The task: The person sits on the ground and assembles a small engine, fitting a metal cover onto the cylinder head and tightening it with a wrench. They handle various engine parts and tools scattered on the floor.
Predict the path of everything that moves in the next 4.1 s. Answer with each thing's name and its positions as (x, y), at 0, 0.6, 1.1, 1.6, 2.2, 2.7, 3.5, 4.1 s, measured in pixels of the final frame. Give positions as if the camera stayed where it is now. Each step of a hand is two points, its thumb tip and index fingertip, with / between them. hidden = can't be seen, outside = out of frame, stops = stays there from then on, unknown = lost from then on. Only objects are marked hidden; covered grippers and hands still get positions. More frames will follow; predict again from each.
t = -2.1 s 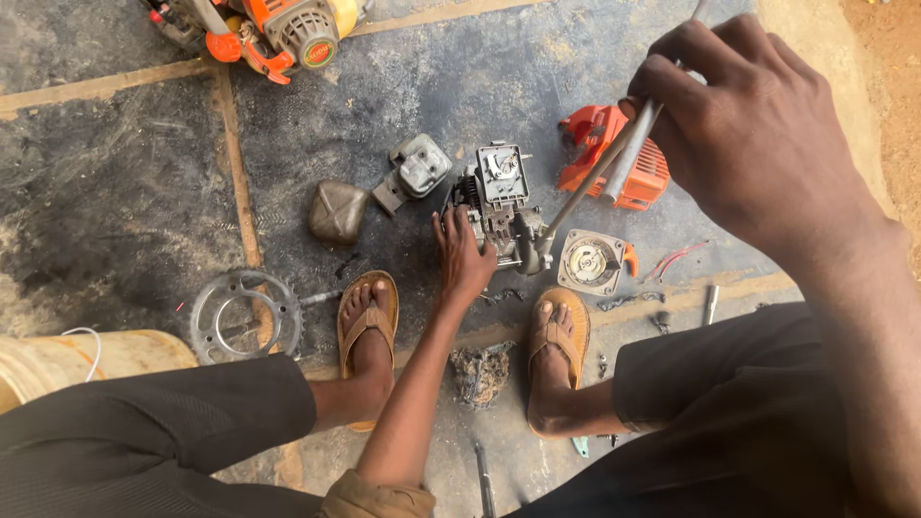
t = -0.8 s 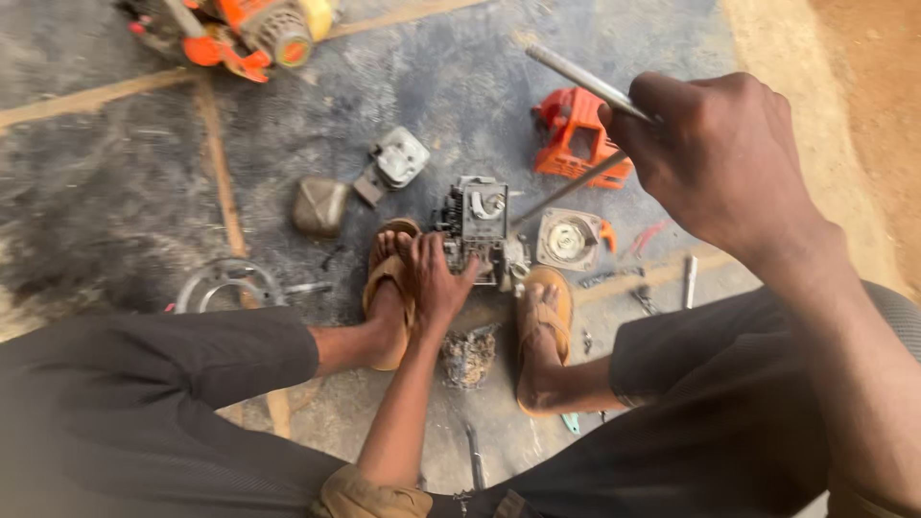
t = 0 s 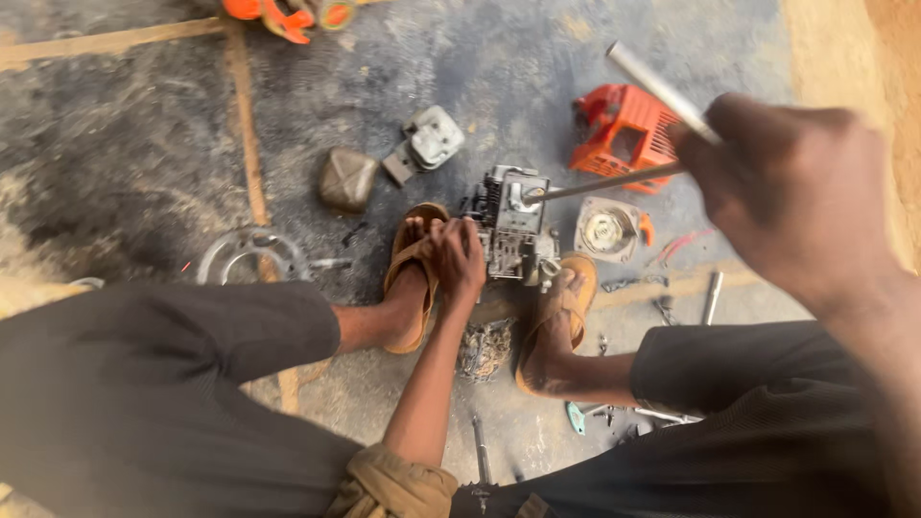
metal T-handle socket wrench: (640, 176) (674, 210) (649, 228) (673, 259) (679, 261) (673, 274) (690, 260) (658, 243)
left hand: (469, 227)/(472, 238) (575, 228)/(583, 203) (578, 223)/(596, 212) (590, 240)/(600, 226) (632, 260)/(643, 244) (627, 254)/(641, 236) (634, 253)/(647, 233) (625, 245)/(641, 231)
right hand: (683, 130)/(734, 174) (726, 184)/(745, 220) (691, 231)/(718, 247) (724, 279)/(697, 214) (725, 312)/(720, 236) (707, 288)/(720, 250) (704, 312)/(743, 238) (688, 284)/(717, 277)

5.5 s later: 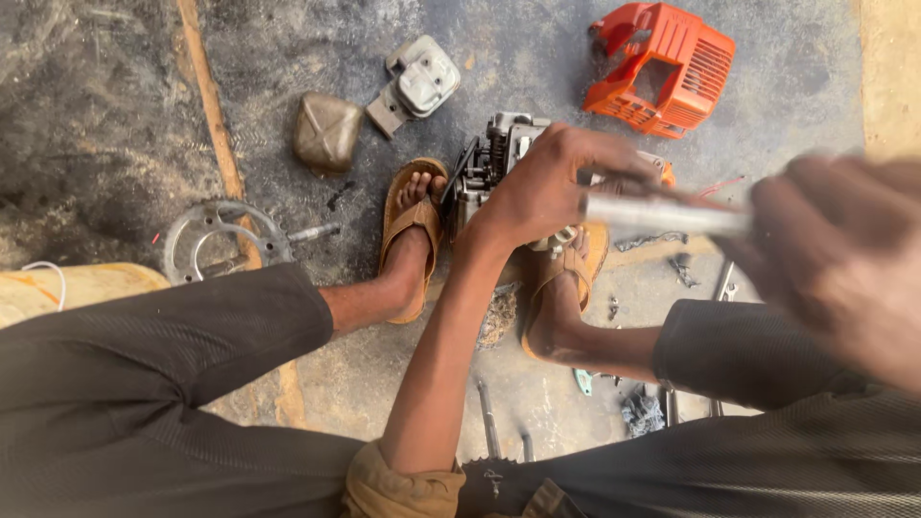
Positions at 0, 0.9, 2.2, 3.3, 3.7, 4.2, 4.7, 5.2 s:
metal T-handle socket wrench: (669, 210) (678, 178) (725, 172) (701, 154) (684, 167) (665, 149) (651, 160) (707, 178)
left hand: (640, 202)/(657, 185) (629, 183)/(645, 163) (642, 185)/(649, 166) (630, 175)/(638, 161) (636, 179)/(643, 160) (625, 171)/(636, 154) (612, 175)/(629, 151) (624, 175)/(634, 155)
right hand: (728, 240)/(759, 227) (760, 231)/(719, 158) (732, 151)/(747, 102) (741, 195)/(738, 145) (747, 181)/(730, 140) (716, 203)/(734, 174) (682, 160)/(664, 200) (742, 183)/(697, 106)

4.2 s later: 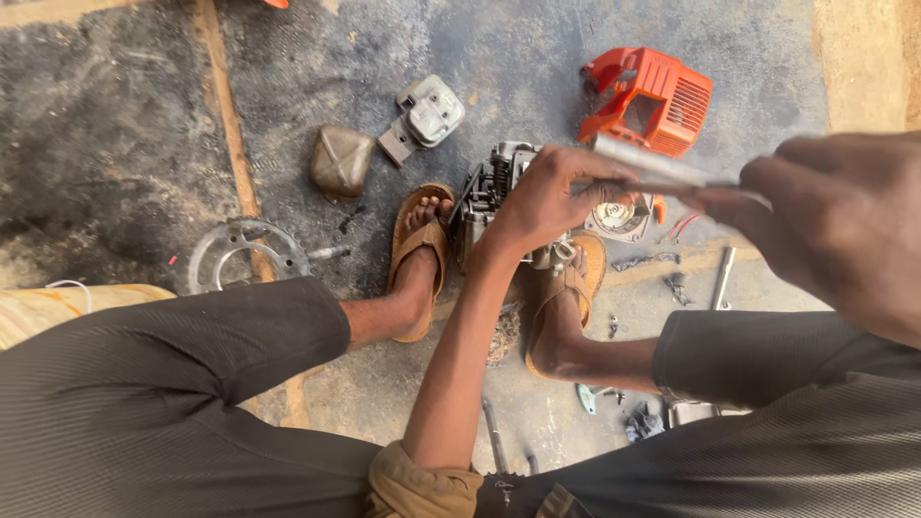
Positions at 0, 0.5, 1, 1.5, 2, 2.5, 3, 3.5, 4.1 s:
metal T-handle socket wrench: (665, 180) (653, 189) (704, 205) (641, 220) (642, 207) (640, 169) (619, 195) (598, 213) (598, 219)
left hand: (627, 200)/(637, 184) (615, 203)/(631, 182) (626, 203)/(635, 185) (528, 255)/(484, 161) (515, 239)/(469, 185) (506, 224)/(471, 191) stops
right hand: (713, 227)/(728, 202) (683, 187)/(667, 223) (738, 206)/(697, 140) (672, 224)/(727, 234) (636, 256)/(653, 215) (659, 167)/(693, 194) (660, 223)/(670, 238) (593, 263)/(614, 292) (683, 166)/(650, 197)

